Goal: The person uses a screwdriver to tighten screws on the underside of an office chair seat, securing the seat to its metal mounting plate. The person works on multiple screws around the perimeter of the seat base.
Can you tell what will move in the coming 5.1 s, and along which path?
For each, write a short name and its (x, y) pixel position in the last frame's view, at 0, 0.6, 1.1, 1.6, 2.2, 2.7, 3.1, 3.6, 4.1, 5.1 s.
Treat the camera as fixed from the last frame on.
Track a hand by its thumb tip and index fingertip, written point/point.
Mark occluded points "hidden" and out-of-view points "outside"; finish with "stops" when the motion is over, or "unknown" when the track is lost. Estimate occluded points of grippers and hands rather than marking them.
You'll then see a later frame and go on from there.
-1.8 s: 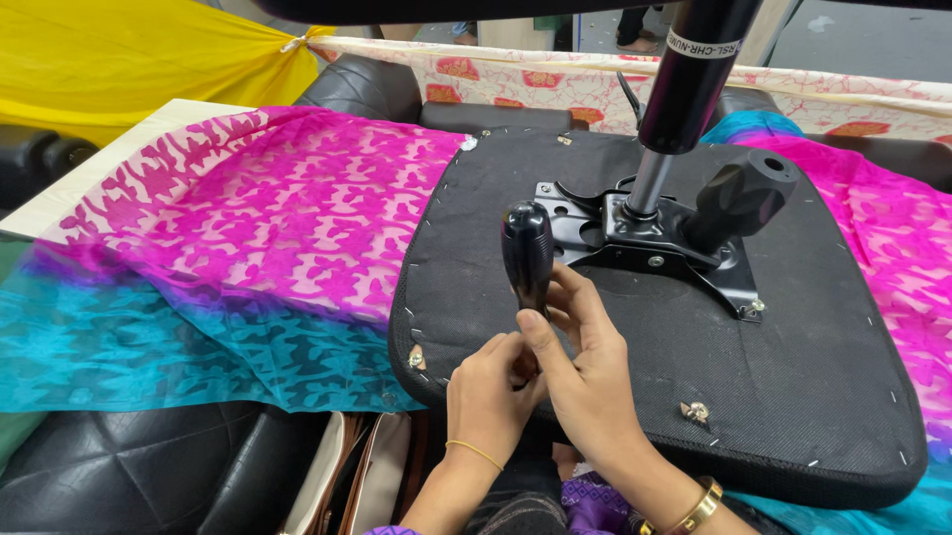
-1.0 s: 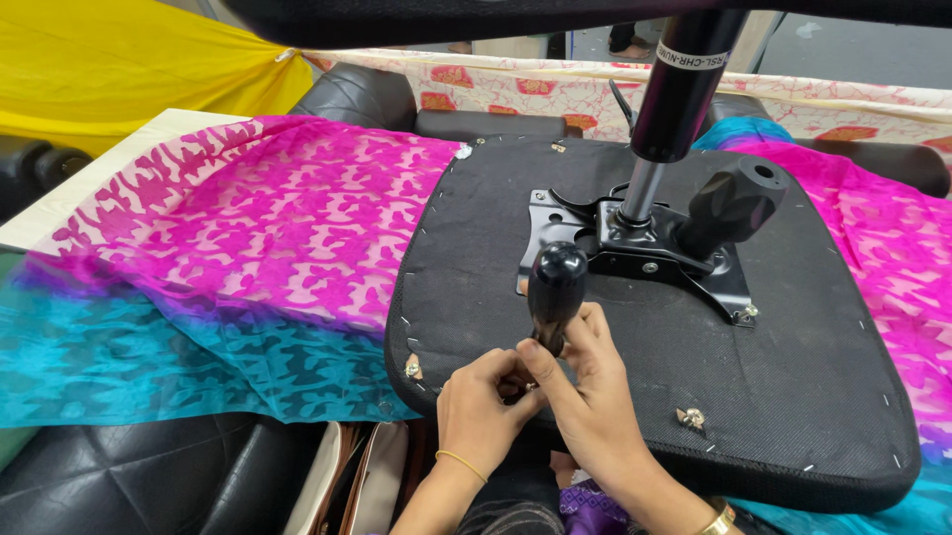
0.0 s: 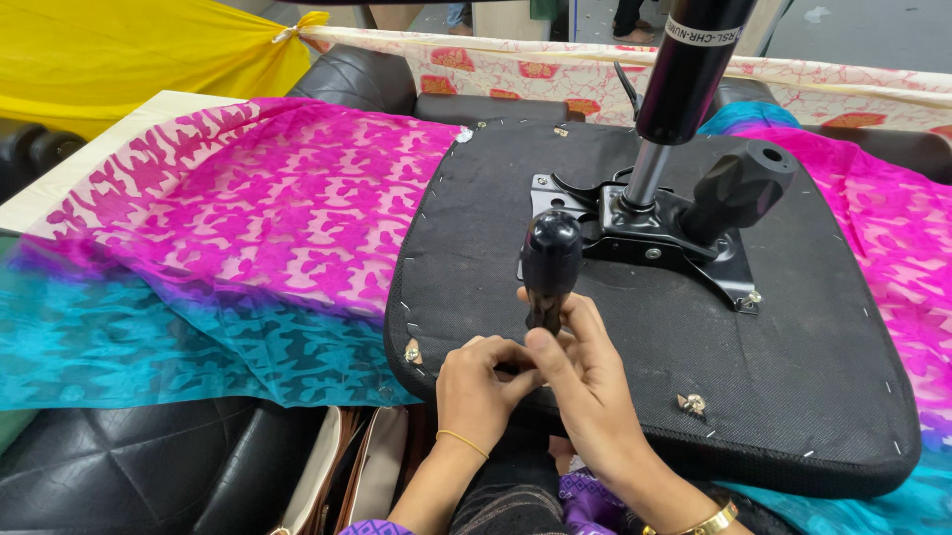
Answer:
black-handled screwdriver: (549, 279) (546, 281) (573, 274) (576, 287) (519, 295) (558, 322) (597, 311) (556, 274) (574, 268) (573, 283)
left hand: (546, 367)/(529, 362) (539, 363)/(522, 359) (551, 374)/(539, 362) (553, 379)/(544, 364) (553, 376)/(531, 371) (560, 374)/(544, 363) (557, 384)/(544, 362) (551, 377)/(541, 366) (561, 380)/(543, 367) (559, 373)/(544, 368)
right hand: (537, 332)/(525, 298) (528, 337)/(524, 299) (548, 332)/(539, 302) (534, 338)/(540, 278) (547, 340)/(522, 316) (584, 324)/(526, 321) (620, 322)/(544, 300) (583, 291)/(514, 315) (569, 322)/(530, 329) (541, 344)/(539, 325)

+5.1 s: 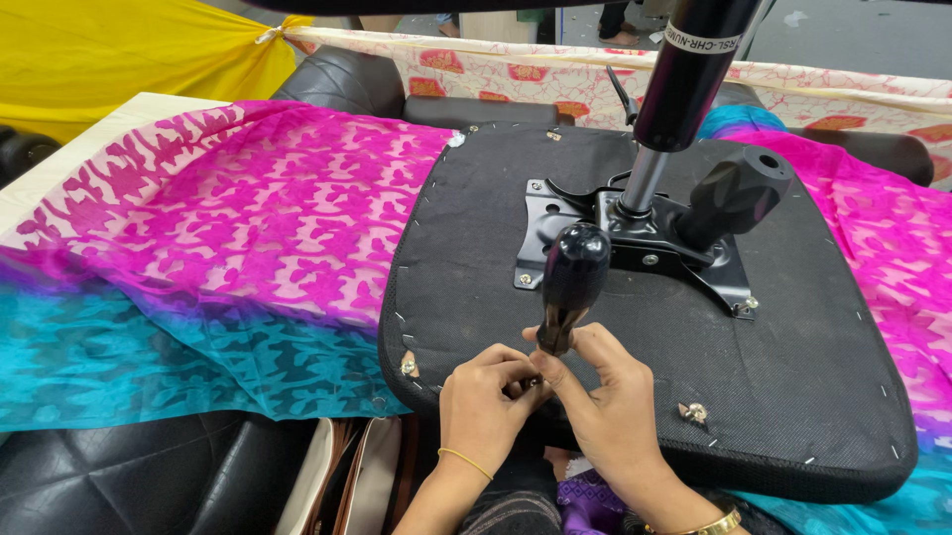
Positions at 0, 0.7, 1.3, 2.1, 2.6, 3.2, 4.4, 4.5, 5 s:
black-handled screwdriver: (568, 293) (605, 308) (699, 270) (542, 318) (531, 334) (549, 304) (586, 306) (591, 311) (595, 277)
left hand: (553, 384)/(538, 379) (558, 390)/(543, 375) (553, 398)/(545, 387) (548, 398)/(550, 390) (536, 398)/(547, 389) (549, 408)/(550, 381) (538, 391)/(535, 372) (540, 392)/(533, 373) (547, 375)/(550, 369)
right hand: (536, 356)/(534, 336) (562, 364)/(544, 343) (638, 326)/(623, 311) (591, 344)/(590, 347) (580, 351)/(583, 358) (597, 338)/(583, 345) (533, 347)/(519, 327) (530, 342)/(521, 315) (544, 326)/(517, 317)

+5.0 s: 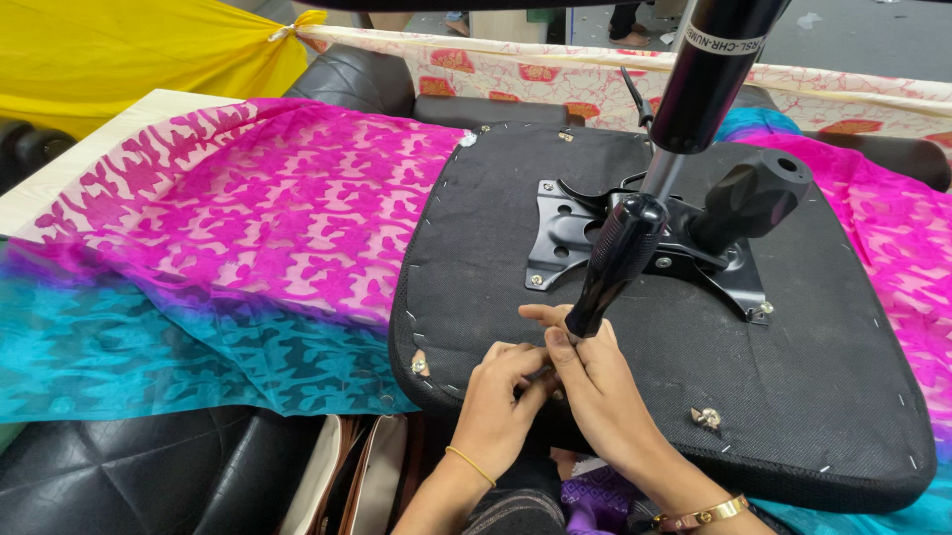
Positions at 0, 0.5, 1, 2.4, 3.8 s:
black-handled screwdriver: (608, 278) (598, 280) (593, 291) (558, 306) (515, 323)
left hand: (558, 375)/(561, 370) (552, 373)/(545, 361) (568, 375)/(548, 366) (562, 389)/(543, 381) (558, 385)/(541, 361)
right hand: (556, 326)/(528, 317) (545, 342)/(541, 323) (548, 333)/(545, 306) (550, 342)/(527, 322) (530, 366)/(521, 340)

